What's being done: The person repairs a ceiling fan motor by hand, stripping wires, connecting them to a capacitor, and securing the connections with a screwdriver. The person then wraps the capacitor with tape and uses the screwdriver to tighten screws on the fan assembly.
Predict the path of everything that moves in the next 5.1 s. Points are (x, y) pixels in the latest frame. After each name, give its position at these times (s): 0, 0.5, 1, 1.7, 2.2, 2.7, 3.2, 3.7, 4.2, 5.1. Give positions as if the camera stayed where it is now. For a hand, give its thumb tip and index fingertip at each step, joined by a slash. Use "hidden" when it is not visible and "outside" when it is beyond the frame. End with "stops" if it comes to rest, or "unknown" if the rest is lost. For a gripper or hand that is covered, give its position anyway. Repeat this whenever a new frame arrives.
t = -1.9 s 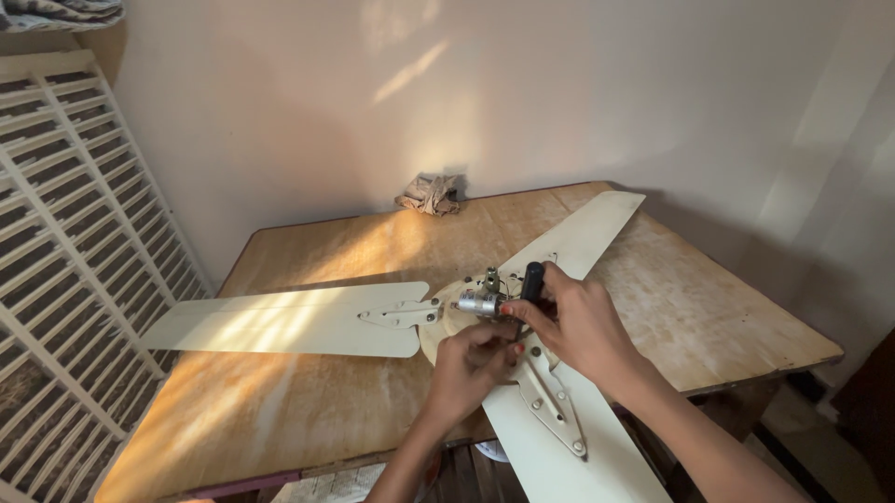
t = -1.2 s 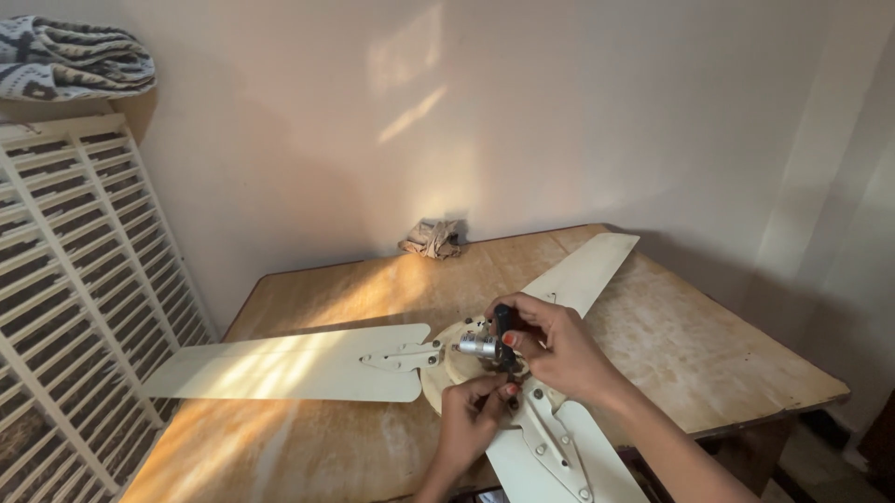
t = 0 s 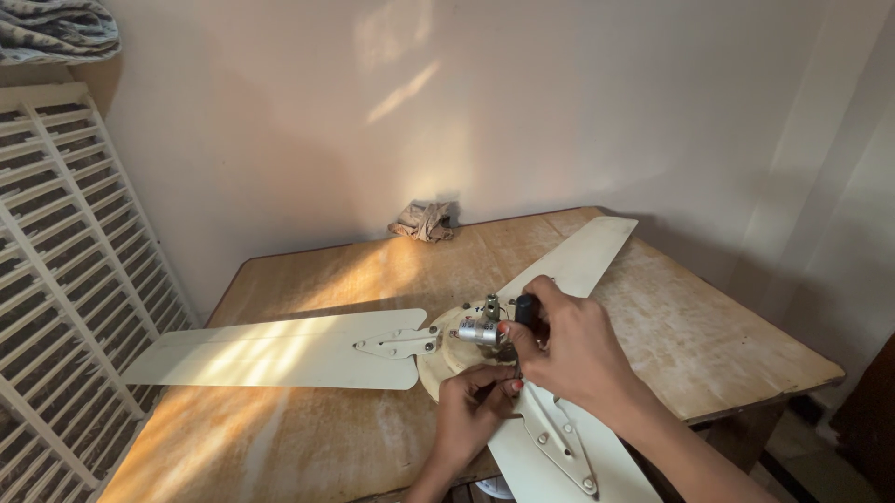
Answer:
black-handled screwdriver: (524, 327) (508, 331) (513, 330) (514, 325) (541, 331) (573, 328) (559, 324) (566, 321) (560, 324) (545, 314)
left hand: (517, 384)/(517, 373) (506, 386)/(511, 370) (514, 385)/(518, 373) (513, 383)/(515, 371) (519, 387)/(521, 373) (526, 395)/(529, 373) (519, 387)/(524, 370) (546, 364)/(550, 356) (543, 364)/(553, 362) (534, 366)/(547, 367)
right hand: (511, 329)/(528, 302) (506, 332)/(483, 306) (514, 339)/(493, 302) (516, 326)/(511, 312) (539, 332)/(533, 304) (574, 322)/(575, 300) (557, 320)/(561, 305) (545, 327)/(577, 315) (553, 321)/(532, 297) (547, 315)/(536, 268)

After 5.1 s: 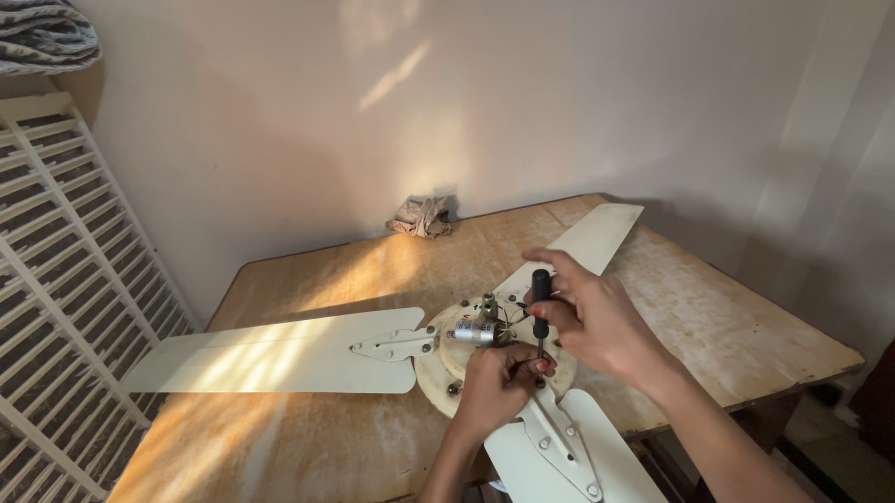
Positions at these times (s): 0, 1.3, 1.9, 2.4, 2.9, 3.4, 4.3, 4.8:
left hand: (532, 366)/(545, 366) (538, 371)/(543, 361) (542, 375)/(541, 366) (548, 370)/(539, 373) stops
right hand: (541, 314)/(529, 265) (533, 322)/(544, 286) (544, 344)/(519, 330) (536, 327)/(534, 309) (544, 321)/(544, 305) (521, 319)/(558, 304) (557, 304)/(549, 273) (556, 310)/(556, 285)

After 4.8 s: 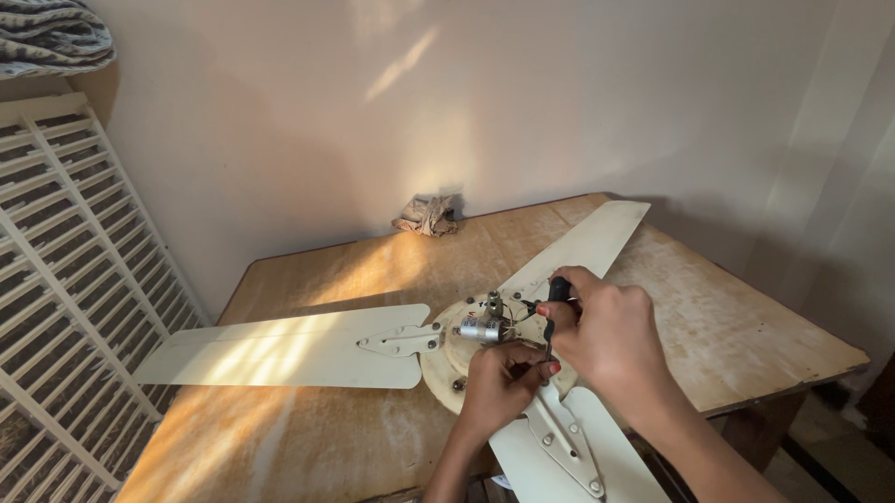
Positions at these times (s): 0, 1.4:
right hand: (561, 307)/(560, 282) (552, 323)/(532, 302)

